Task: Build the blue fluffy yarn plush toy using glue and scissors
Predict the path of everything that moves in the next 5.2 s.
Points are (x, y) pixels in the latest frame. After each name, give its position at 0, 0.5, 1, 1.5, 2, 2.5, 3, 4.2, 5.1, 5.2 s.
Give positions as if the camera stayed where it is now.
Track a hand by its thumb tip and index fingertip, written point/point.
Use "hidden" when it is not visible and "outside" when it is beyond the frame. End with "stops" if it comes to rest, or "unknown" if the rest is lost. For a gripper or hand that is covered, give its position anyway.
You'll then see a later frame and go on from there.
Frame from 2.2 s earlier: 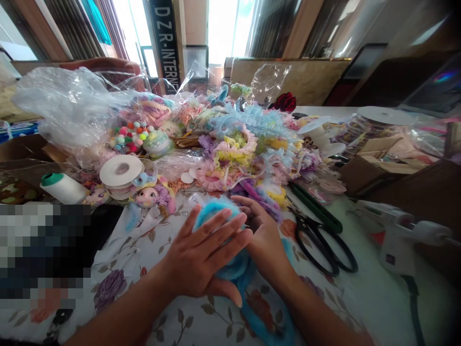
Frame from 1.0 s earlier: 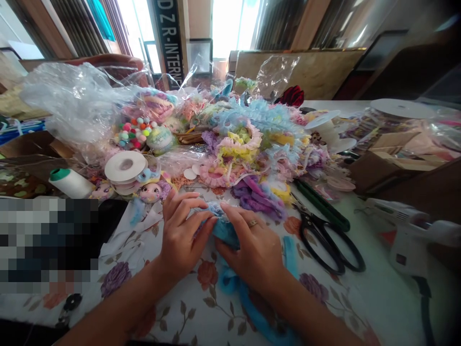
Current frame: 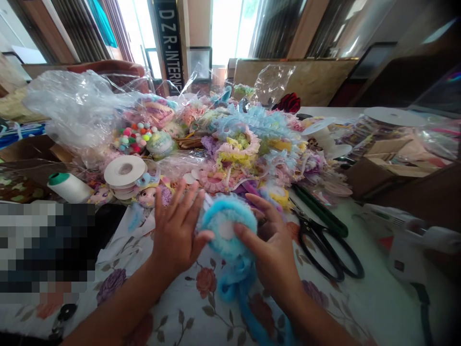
blue fluffy plush toy: (229, 229) (232, 223) (233, 218) (228, 214) (233, 213) (230, 213) (234, 208) (237, 205) (226, 218) (227, 218)
left hand: (213, 235)/(209, 191) (214, 242)/(208, 189) (196, 215)/(203, 191) (233, 246)/(238, 211) (233, 262)/(252, 240) (205, 213)/(201, 190) (177, 212)/(178, 217) (224, 239)/(219, 243) (212, 218)/(207, 198) (214, 221)/(206, 203)
right hand: (234, 219)/(245, 196) (238, 211)/(246, 195) (240, 205)/(244, 196) (238, 204)/(241, 197) (241, 202)/(246, 197) (241, 203)/(246, 196) (247, 198)/(248, 194) (248, 198)/(252, 195) (229, 213)/(225, 211) (230, 216)/(226, 210)

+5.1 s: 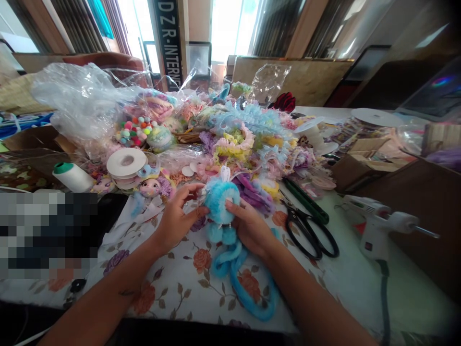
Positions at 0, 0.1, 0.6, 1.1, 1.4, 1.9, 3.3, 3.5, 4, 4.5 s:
blue fluffy plush toy: (221, 204) (222, 204) (224, 205) (235, 195) (235, 197) (216, 208) (208, 213) (204, 208) (197, 201) (196, 199)
left hand: (209, 204)/(205, 187) (210, 206)/(204, 192) (211, 206)/(198, 209) (206, 210)/(215, 205) (192, 194)/(196, 192) (211, 201)/(212, 185) (212, 206)/(209, 193) (205, 197)/(202, 189) (199, 193)/(193, 189) (193, 187)/(191, 183)
right hand: (224, 198)/(221, 198) (224, 200)/(221, 197) (225, 204)/(224, 194) (236, 189)/(238, 185) (229, 194)/(238, 186) (210, 209)/(224, 195) (220, 198)/(213, 191) (234, 195)/(230, 182) (192, 229)/(197, 191) (200, 219)/(221, 184)

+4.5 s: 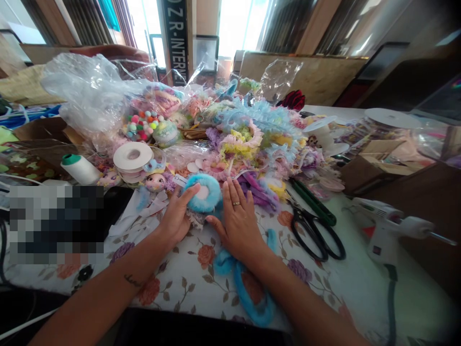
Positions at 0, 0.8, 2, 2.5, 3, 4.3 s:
blue fluffy plush toy: (202, 195) (199, 193) (202, 195) (188, 185) (194, 190) (185, 184)
blue fluffy yarn strand: (241, 281) (241, 281) (241, 281) (241, 281) (241, 281) (257, 236)
left hand: (200, 183)/(197, 179) (201, 188)/(186, 176) (207, 189)/(200, 181) (192, 176)/(188, 175) (197, 181)/(195, 179) (187, 175)/(184, 173)
right hand: (206, 215)/(229, 181) (202, 221)/(215, 188) (222, 204)/(226, 181) (254, 228)/(262, 231) (263, 224)/(291, 236) (253, 186)/(256, 193)

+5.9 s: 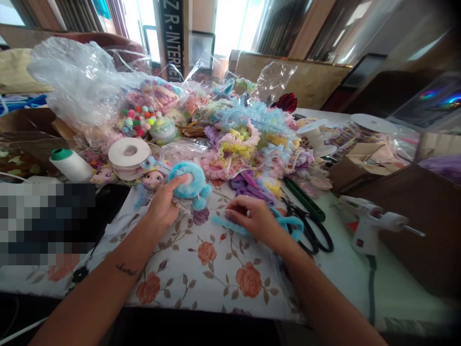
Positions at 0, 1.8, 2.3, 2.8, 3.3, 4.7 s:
blue fluffy plush toy: (188, 183) (213, 215) (213, 211) (213, 208) stops
left hand: (189, 174)/(188, 174) (217, 197)/(214, 193) (223, 201)/(217, 194) (220, 201)/(213, 189) (219, 200)/(212, 191) (221, 202)/(214, 193)
right hand: (225, 212)/(227, 216) (222, 205)/(221, 207) (226, 205)/(219, 204) (228, 204)/(223, 209) (224, 206)/(219, 207) (224, 206)/(220, 201)

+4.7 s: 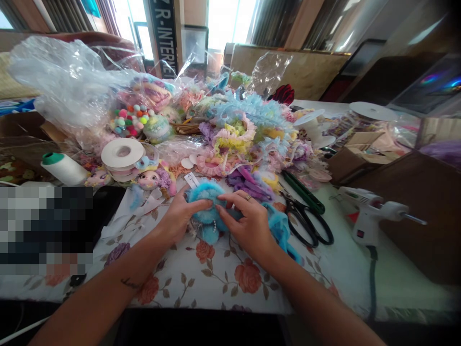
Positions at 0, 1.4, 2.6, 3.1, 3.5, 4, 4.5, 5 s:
blue fluffy plush toy: (207, 206) (199, 195) (203, 200) (203, 201) (201, 194) (194, 190) stops
blue fluffy yarn strand: (279, 228) (252, 221) (272, 218) stops
white hot glue gun: (370, 212) (370, 212) (370, 212) (370, 212) (370, 212) (370, 212) (363, 214) (237, 220)
left hand: (217, 200)/(210, 190) (201, 185)/(196, 177) (210, 189)/(207, 180) (209, 186)/(205, 181) (200, 179)/(197, 177) (192, 175)/(188, 175) stops
right hand: (220, 203)/(216, 199) (237, 194)/(231, 190) (205, 218)/(212, 182) (203, 223)/(208, 183) (239, 198)/(244, 172) (361, 223)/(385, 229) (327, 216)/(320, 217) (218, 228)/(212, 236)

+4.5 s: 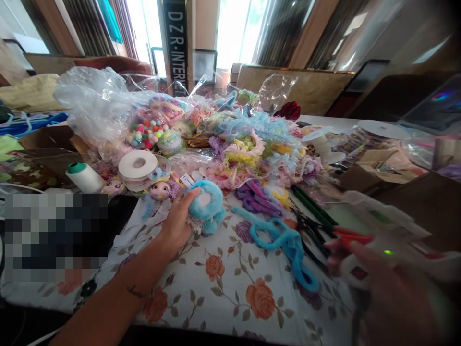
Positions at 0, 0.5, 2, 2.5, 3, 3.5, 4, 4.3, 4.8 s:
white hot glue gun: (382, 238) (250, 238) (254, 237) (252, 236) (254, 237) (254, 237) (253, 237) (252, 237) (246, 239)
left hand: (201, 187)/(201, 187) (203, 188)/(199, 185) (209, 194)/(204, 183) stops
right hand: (342, 238)/(334, 238) (229, 245)/(222, 253) (234, 241)/(229, 262) (232, 242)/(229, 268) (234, 241)/(229, 265) (233, 241)/(229, 263) (232, 242)/(229, 264) (229, 242)/(228, 266) (225, 245)/(223, 270)

